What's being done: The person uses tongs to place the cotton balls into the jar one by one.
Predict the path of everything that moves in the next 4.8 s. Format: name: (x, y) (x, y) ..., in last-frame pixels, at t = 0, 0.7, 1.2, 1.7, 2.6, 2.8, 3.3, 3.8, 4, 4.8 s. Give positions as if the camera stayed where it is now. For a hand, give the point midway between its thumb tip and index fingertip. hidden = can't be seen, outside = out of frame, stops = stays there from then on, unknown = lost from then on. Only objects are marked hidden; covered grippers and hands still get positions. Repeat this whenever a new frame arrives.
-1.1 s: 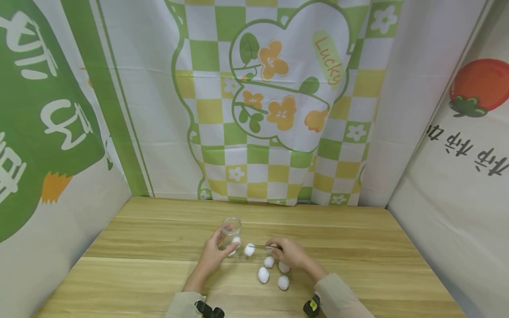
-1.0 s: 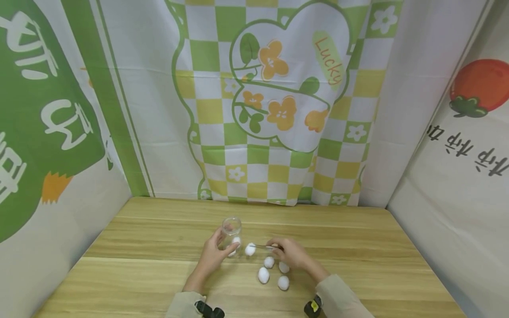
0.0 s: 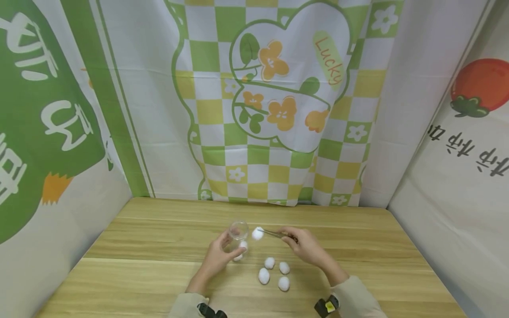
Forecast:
metal tongs: (274, 233) (271, 233) (266, 230) (265, 232) (273, 232) (277, 235) (281, 245) (283, 253) (283, 254) (284, 258)
white cotton ball: (258, 233) (253, 234) (249, 231) (249, 238) (248, 246) stops
right hand: (271, 234) (268, 233) (263, 230) (262, 232) (269, 232) (271, 235) (276, 243) (278, 250) (278, 252) (281, 256)

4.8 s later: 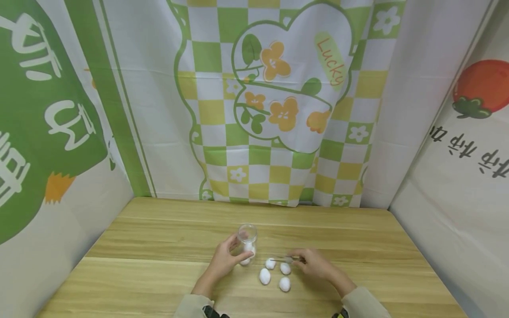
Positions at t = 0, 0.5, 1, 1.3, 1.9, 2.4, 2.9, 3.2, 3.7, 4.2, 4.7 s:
metal tongs: (285, 259) (285, 259) (284, 260) (284, 259) (284, 257) (284, 253) (285, 251) (285, 249) (285, 243) (283, 238) (279, 232)
white cotton ball: (270, 264) (270, 264) (270, 264) (269, 262) (270, 260) (270, 257) (271, 253) (270, 250) (270, 244) (268, 238) (264, 232)
right hand: (282, 256) (281, 258) (280, 259) (280, 257) (280, 255) (280, 252) (282, 249) (282, 247) (282, 242) (280, 237) (276, 231)

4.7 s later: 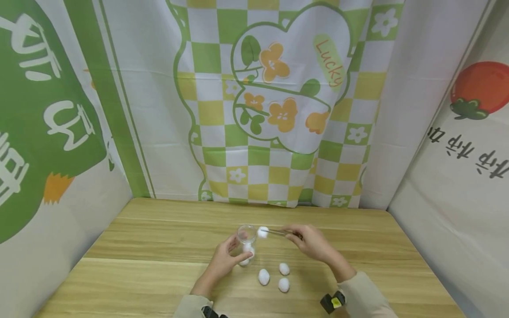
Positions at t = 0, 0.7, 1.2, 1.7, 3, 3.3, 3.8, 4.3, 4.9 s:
metal tongs: (278, 232) (273, 229) (268, 230) (266, 231) (267, 233) (271, 235) (274, 238) (275, 248) (275, 257)
white cotton ball: (263, 232) (257, 229) (251, 230) (249, 232) (248, 247) (248, 247) hidden hidden (247, 247)
right hand: (276, 232) (270, 228) (265, 229) (261, 230) (265, 233) (268, 235) (271, 238) (271, 247) (271, 256)

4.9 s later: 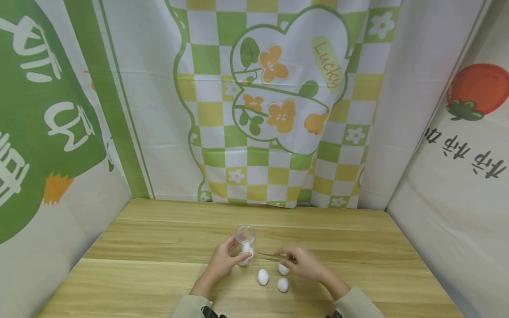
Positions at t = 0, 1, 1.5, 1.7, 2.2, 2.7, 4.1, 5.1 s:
metal tongs: (274, 257) (275, 268) (276, 272) (276, 274) (276, 274) (277, 268) (279, 249) (276, 235)
white cotton ball: (263, 277) (263, 277) (263, 277) (263, 279) (263, 279) (264, 274) (265, 252) (261, 236)
right hand: (270, 256) (274, 267) (273, 269) (273, 271) (273, 271) (274, 267) (277, 248) (274, 234)

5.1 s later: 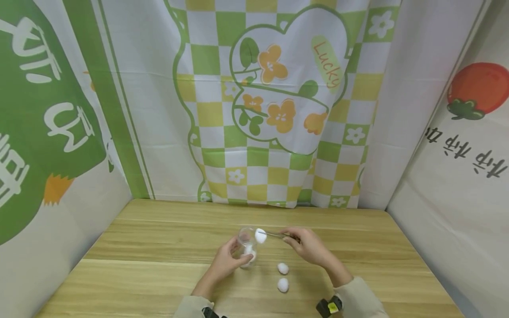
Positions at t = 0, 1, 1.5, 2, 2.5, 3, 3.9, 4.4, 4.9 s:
metal tongs: (276, 235) (270, 237) (270, 237) (273, 234) (280, 235) (285, 241) (292, 254) (293, 261) (294, 264)
white cotton ball: (261, 236) (253, 239) (252, 246) (251, 253) stops
right hand: (274, 235) (266, 237) (267, 237) (272, 235) (278, 236) (283, 241) (289, 253) (289, 258) (289, 262)

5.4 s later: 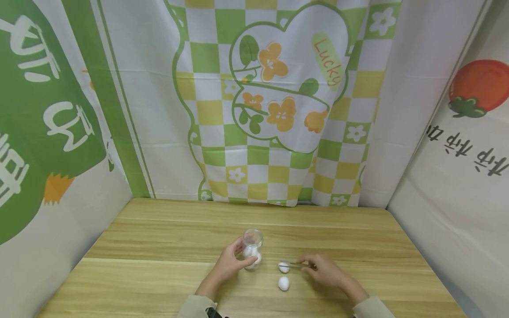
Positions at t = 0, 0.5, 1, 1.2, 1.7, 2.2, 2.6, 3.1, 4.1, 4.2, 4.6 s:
metal tongs: (296, 265) (296, 266) (296, 266) (296, 265) (296, 262) (295, 259) (295, 254) (295, 249) (290, 239) (289, 238) (287, 235)
white cotton ball: (284, 267) (284, 268) (284, 267) (284, 267) (283, 264) (282, 261) (282, 256) (280, 250) (275, 239) (274, 238) (272, 234)
right hand: (291, 263) (291, 265) (291, 265) (291, 264) (291, 261) (291, 258) (292, 253) (291, 250) (287, 240) (286, 239) (283, 236)

